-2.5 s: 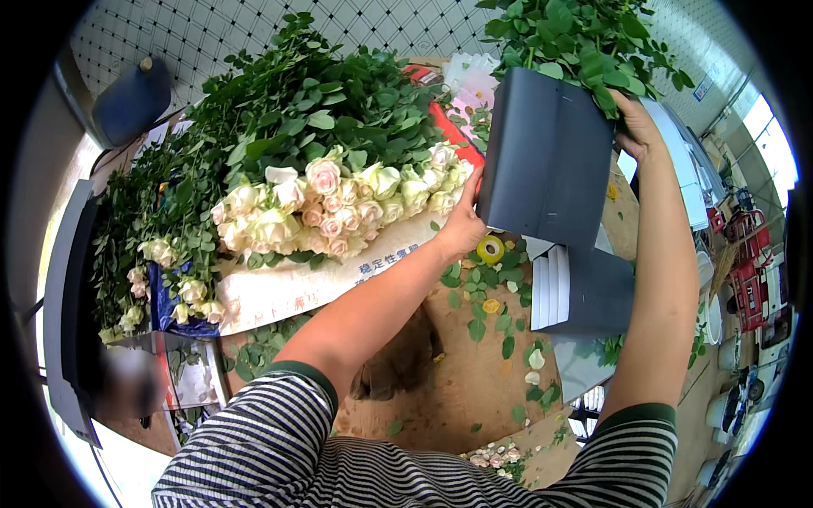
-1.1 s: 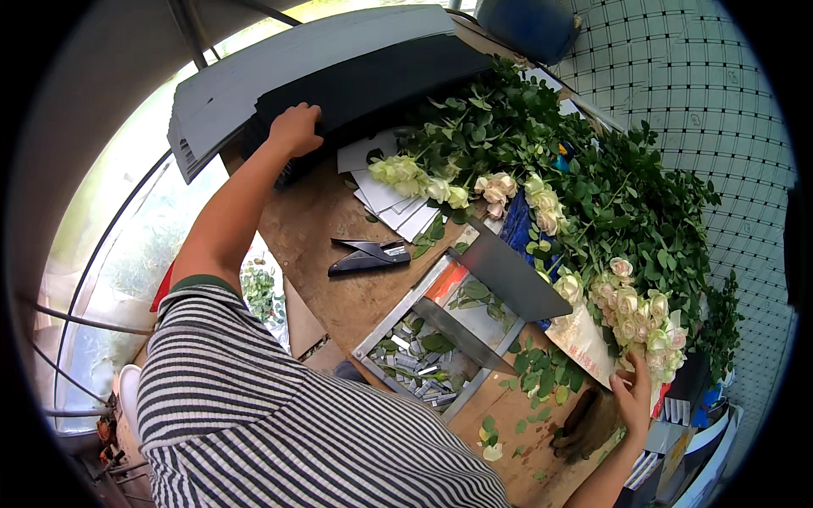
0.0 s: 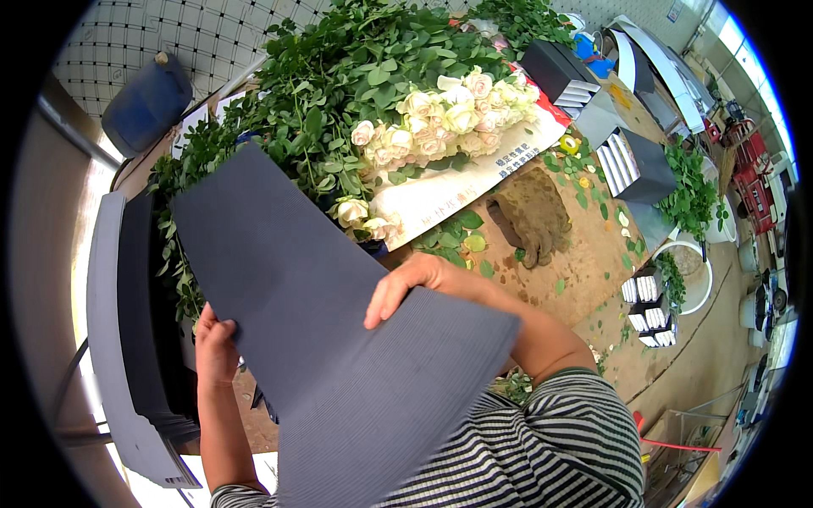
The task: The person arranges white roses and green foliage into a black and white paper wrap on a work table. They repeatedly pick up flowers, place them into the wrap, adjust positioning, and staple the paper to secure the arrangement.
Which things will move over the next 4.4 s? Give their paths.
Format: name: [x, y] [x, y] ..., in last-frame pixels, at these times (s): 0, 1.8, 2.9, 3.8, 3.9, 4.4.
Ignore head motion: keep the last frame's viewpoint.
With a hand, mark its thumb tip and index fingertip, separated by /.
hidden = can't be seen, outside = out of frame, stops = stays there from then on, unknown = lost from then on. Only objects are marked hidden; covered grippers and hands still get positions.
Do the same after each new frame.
black corrugated wrapping sheet: [324, 330] [258, 341] [258, 341] [258, 341] [258, 341] [323, 408]
white folded cardboard sheet: [109, 337] [99, 356] [142, 236] [366, 167] [354, 186] [372, 243]
left hand: [232, 319]/[235, 295] [132, 474]/[102, 459] [138, 409]/[76, 367] [282, 324]/[312, 317] [293, 330]/[313, 314] [293, 372]/[316, 315]
right hand: [390, 318]/[381, 318] [424, 255]/[403, 225] [77, 389]/[39, 240] [319, 267]/[333, 273] [340, 285]/[361, 296] [349, 309]/[359, 326]

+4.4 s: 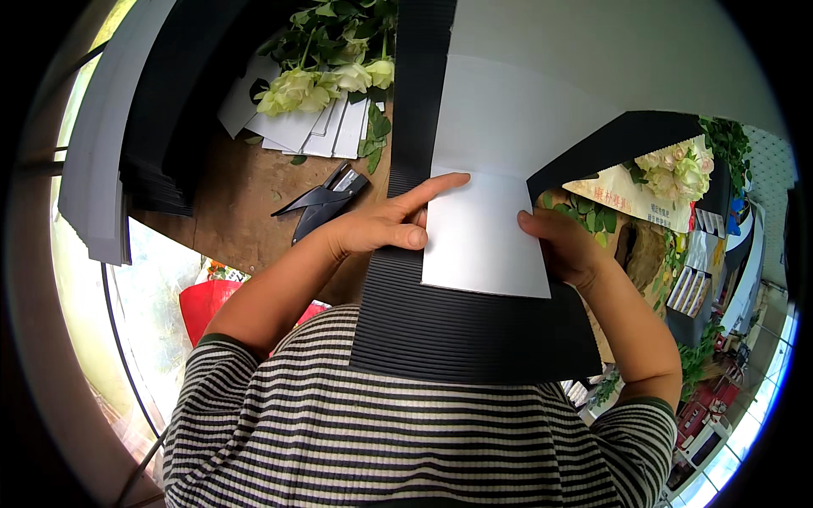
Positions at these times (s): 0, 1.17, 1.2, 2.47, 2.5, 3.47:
black corrugated wrapping sheet: [470, 324] [492, 282] [493, 286] [490, 242] stops
white folded cardboard sheet: [502, 140] [463, 144] [464, 145] [453, 112] [453, 110] [462, 112]
left hand: [429, 238]/[462, 177] [416, 266]/[404, 246] [417, 266]/[401, 246] [458, 196]/[460, 166] [458, 196]/[461, 166] [455, 206]/[463, 161]
right hand: [519, 210]/[492, 224] [463, 206]/[462, 223] [464, 207]/[465, 225] [618, 86]/[613, 76] [603, 91]/[602, 84] unknown

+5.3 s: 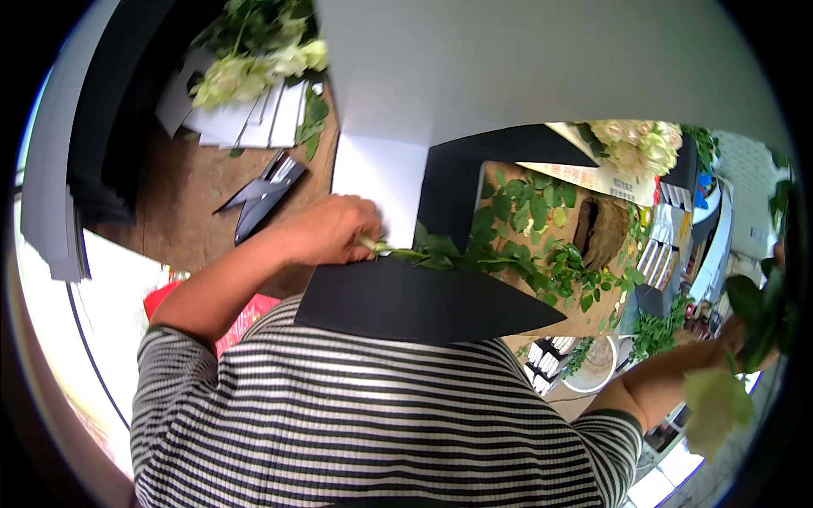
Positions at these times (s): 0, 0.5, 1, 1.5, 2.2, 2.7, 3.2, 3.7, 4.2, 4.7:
white rose with leafy stem: hidden [456, 240] [476, 241] [478, 239] [478, 240] [476, 240] [454, 245] hidden hidden hidden
white rose with leafy stem: hidden hidden hidden hidden hidden hidden [746, 280] [456, 216] [459, 232] [485, 242]
white rose with leafy stem: hidden hidden hidden hidden hidden hidden [544, 225] [544, 225] [544, 225] [606, 253]
left hand: [367, 256]/[372, 239] [355, 257]/[367, 244] [365, 257]/[374, 222] [359, 257]/[365, 222] [361, 257]/[369, 224] [360, 257]/[369, 223] [366, 253]/[376, 220] [361, 255]/[376, 226] [363, 252]/[383, 195] [355, 251]/[377, 195]

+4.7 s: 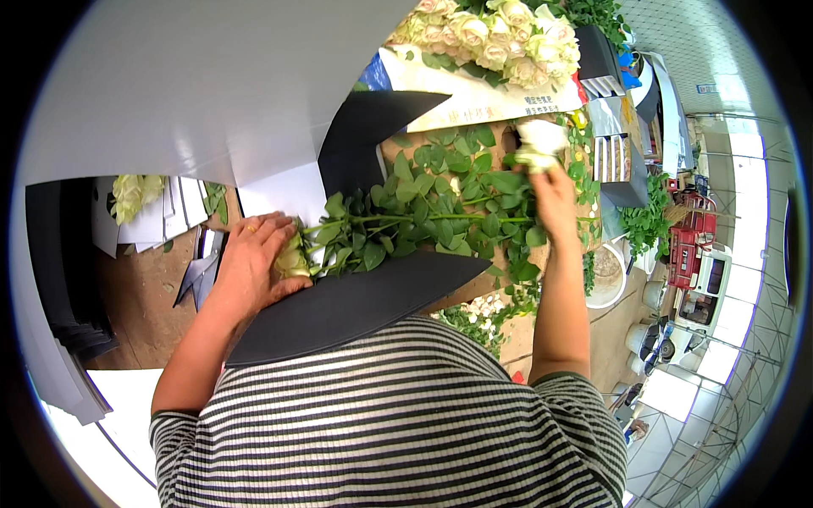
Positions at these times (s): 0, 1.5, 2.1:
white rose with leafy stem: [406, 221] [375, 236] hidden
white rose with leafy stem: [544, 171] [369, 171] [342, 170]
white rose with leafy stem: hidden [714, 267] [362, 204]
left hand: [301, 284]/[294, 227] [297, 214]/[290, 197] [301, 283]/[300, 260]
right hand: [534, 169]/[529, 162] [681, 186]/[675, 161] [334, 218]/[328, 212]

